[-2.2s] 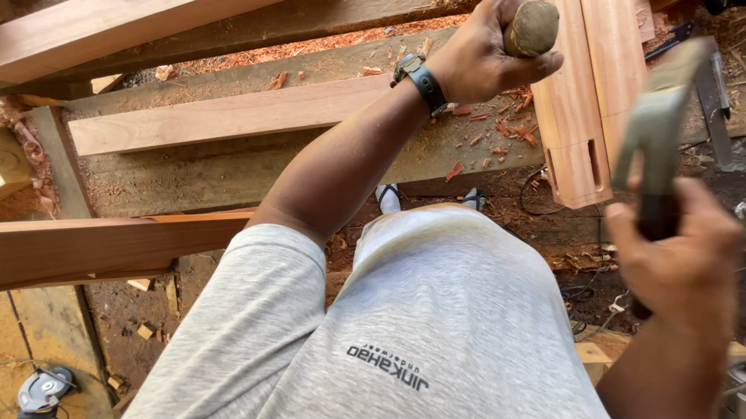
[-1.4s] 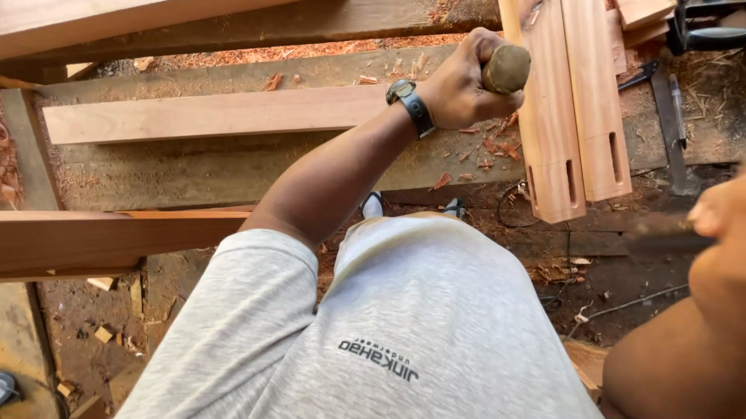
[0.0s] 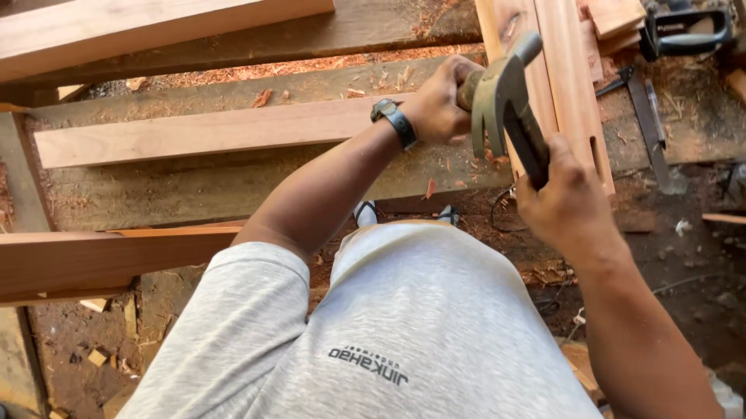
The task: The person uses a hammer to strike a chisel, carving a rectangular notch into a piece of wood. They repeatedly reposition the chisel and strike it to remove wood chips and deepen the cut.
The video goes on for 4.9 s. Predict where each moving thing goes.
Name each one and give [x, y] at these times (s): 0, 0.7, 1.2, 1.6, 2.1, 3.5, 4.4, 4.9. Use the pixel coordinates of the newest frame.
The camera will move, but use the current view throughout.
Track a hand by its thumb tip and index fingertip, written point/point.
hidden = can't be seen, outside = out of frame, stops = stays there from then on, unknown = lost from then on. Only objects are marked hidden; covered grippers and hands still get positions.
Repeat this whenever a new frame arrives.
claw hammer with dark handle: [518, 119] [523, 125] [500, 138] [533, 175] [564, 220] [662, 169] [522, 116] [513, 123]
chisel with wooden handle: [470, 91] [465, 98] [473, 83] [483, 64] [489, 84] [483, 79] hidden hidden
left hand: [492, 116]/[481, 91] [484, 128]/[479, 92] [477, 121]/[476, 103] [528, 63]/[512, 72] [513, 110]/[492, 71] [502, 102]/[486, 67] [473, 109]/[470, 74] [477, 110]/[472, 71]
right hand: [529, 179]/[539, 152] [545, 182]/[561, 158] [524, 189]/[534, 165] [524, 213]/[530, 203] [535, 242]/[541, 238] [620, 199]/[632, 187] [537, 197]/[559, 135] [523, 193]/[548, 123]

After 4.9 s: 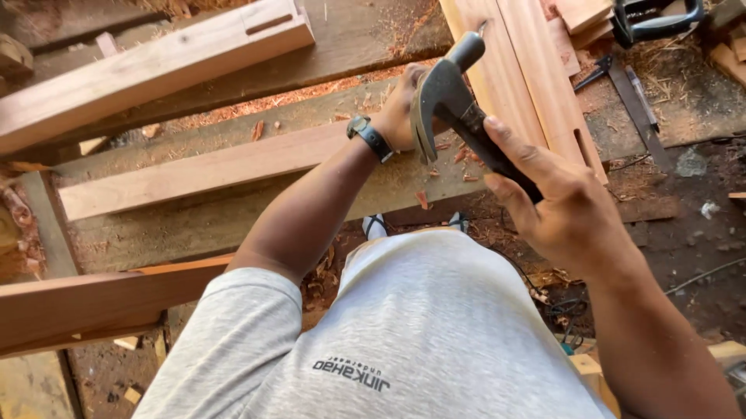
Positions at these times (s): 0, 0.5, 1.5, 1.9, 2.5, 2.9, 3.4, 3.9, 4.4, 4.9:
claw hammer with dark handle: [469, 122] [469, 118] [482, 117] [584, 163] [508, 179] [539, 204] [530, 212] [527, 212] [522, 215] [522, 209]
chisel with wooden handle: hidden hidden [423, 99] [433, 110] [425, 63] [449, 76] [461, 88] [466, 95] [466, 85] [462, 90]
left hand: [451, 113]/[439, 78] [453, 121]/[445, 92] [457, 126]/[448, 115] [449, 130]/[451, 118] [461, 49]/[452, 58] [468, 98]/[462, 74] [488, 104]/[463, 77] [491, 112]/[472, 84] [491, 102]/[474, 77] [487, 107]/[469, 96]
right hand: [492, 186]/[498, 118] [488, 184]/[500, 121] [515, 193]/[550, 144] [539, 197]/[587, 148] [515, 233]/[530, 180] [534, 246]/[556, 201] [527, 249]/[549, 207] [522, 250]/[544, 208] [518, 251]/[539, 209] [518, 247]/[540, 204]

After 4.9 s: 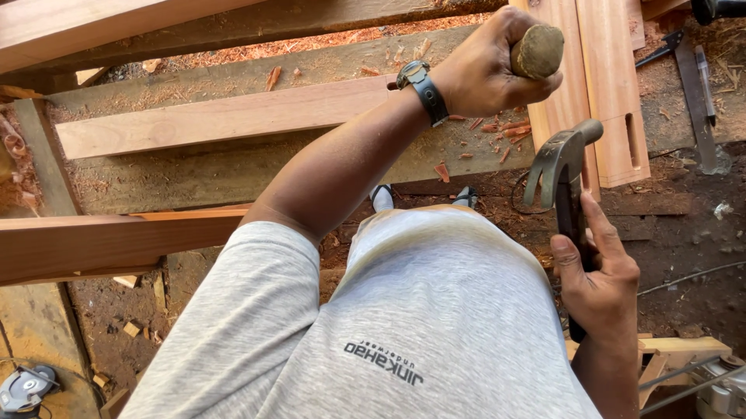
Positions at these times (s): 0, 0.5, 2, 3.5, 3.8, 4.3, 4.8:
claw hammer with dark handle: [568, 200] [579, 196] [646, 147] [649, 130] [646, 129] [651, 129] [567, 96]
chisel with wooden handle: [532, 56] [528, 54] [523, 51] [527, 38] [523, 49] [522, 51] [497, 43]
left hand: [559, 80]/[538, 64] [557, 76]/[529, 68] [550, 73]/[528, 70] [547, 59]/[514, 66] [546, 69]/[532, 67] [545, 70]/[532, 68] [539, 75]/[540, 69]
right hand: [557, 242]/[589, 197] [566, 234]/[600, 190] [626, 205]/[686, 135] [627, 180]/[675, 99] [626, 183]/[673, 101] [630, 181]/[670, 101] [577, 170]/[620, 99]

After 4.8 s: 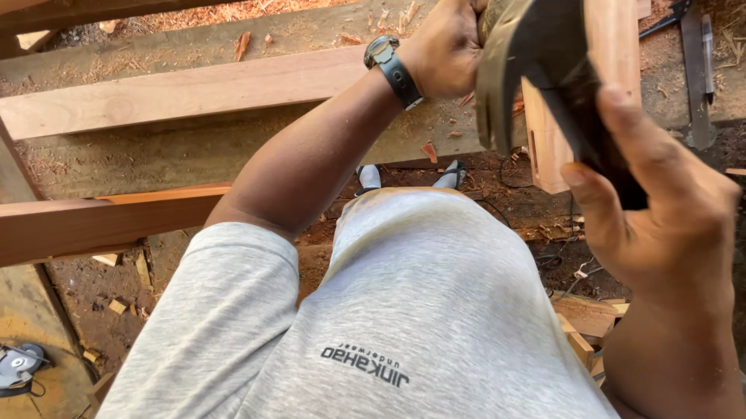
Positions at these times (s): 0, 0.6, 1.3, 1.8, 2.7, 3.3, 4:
claw hammer with dark handle: [565, 93] [714, 133] [547, 91] [546, 78] [707, 120] [694, 122] [542, 93]
chisel with wooden handle: [490, 23] [507, 25] [493, 28] [484, 31] [497, 26] [488, 35] [476, 36]
left hand: [535, 63]/[536, 55] [531, 53]/[507, 36] [509, 59]/[499, 19] [516, 59]/[497, 32] [521, 60]/[494, 41] [510, 56]/[490, 33] [506, 61]/[486, 61]
right hand: [571, 176]/[624, 101] [631, 178]/[732, 119] [567, 160]/[589, 92] [579, 158]/[625, 95] [640, 171]/[745, 99] [619, 169]/[684, 104] [551, 168]/[581, 95]

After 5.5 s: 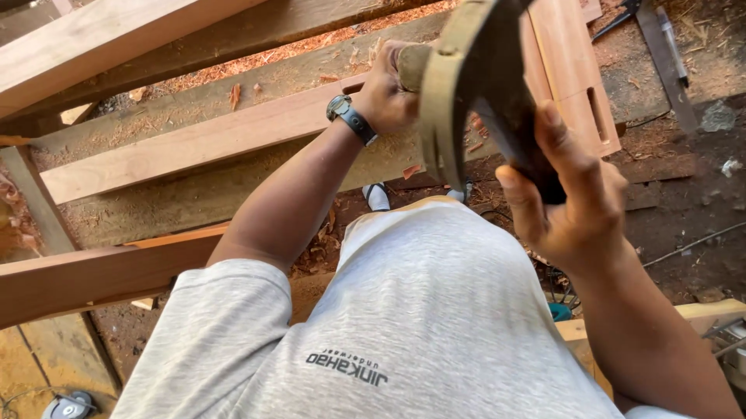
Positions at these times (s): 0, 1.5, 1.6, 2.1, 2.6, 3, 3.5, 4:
claw hammer with dark handle: [501, 111] [621, 193] [617, 189] [555, 174] [460, 141] [461, 146] [505, 122] [613, 81]
chisel with wooden handle: [409, 68] [410, 171] [399, 175] [276, 134] [261, 122] [299, 56] outside [370, 54]
left hand: [430, 91]/[417, 61] [440, 172]/[437, 160] [437, 172]/[431, 148] [321, 135]/[306, 75] [311, 134]/[297, 97] [322, 79]/[308, 45] outside [413, 33]/[416, 39]
right hand: [502, 175]/[534, 117] [612, 221]/[636, 183] [609, 221]/[631, 181] [552, 203]/[570, 164] [456, 168]/[475, 133] [458, 175]/[481, 163] [502, 167]/[506, 165] [584, 136]/[601, 134]

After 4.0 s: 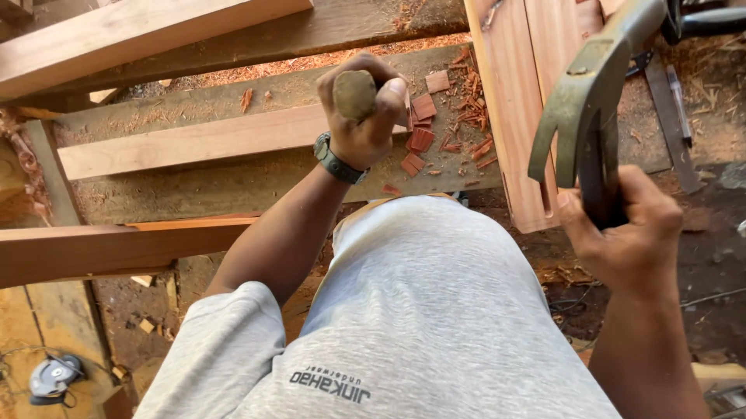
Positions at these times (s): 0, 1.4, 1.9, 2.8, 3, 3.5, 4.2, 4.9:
claw hammer with dark handle: [597, 145] [399, 108] [438, 117] [431, 108] [438, 101] [428, 110] [462, 109] [515, 119]
chisel with wooden handle: [356, 97] [381, 60] [395, 57] [404, 71] hidden hidden hidden [367, 91]
left hand: [398, 83]/[401, 88] [422, 74]/[420, 81] [433, 76]/[432, 82] [447, 74]/[439, 87] [439, 81]/[435, 85] [434, 138]/[432, 129] [462, 113]/[465, 113] [400, 78]/[398, 86]
right hand: [564, 194]/[581, 195] [536, 143]/[528, 109] [538, 150]/[538, 115] [522, 149]/[529, 125] [526, 151]/[528, 124] [514, 158]/[508, 131] [524, 166]/[523, 135] [555, 183]/[552, 151]

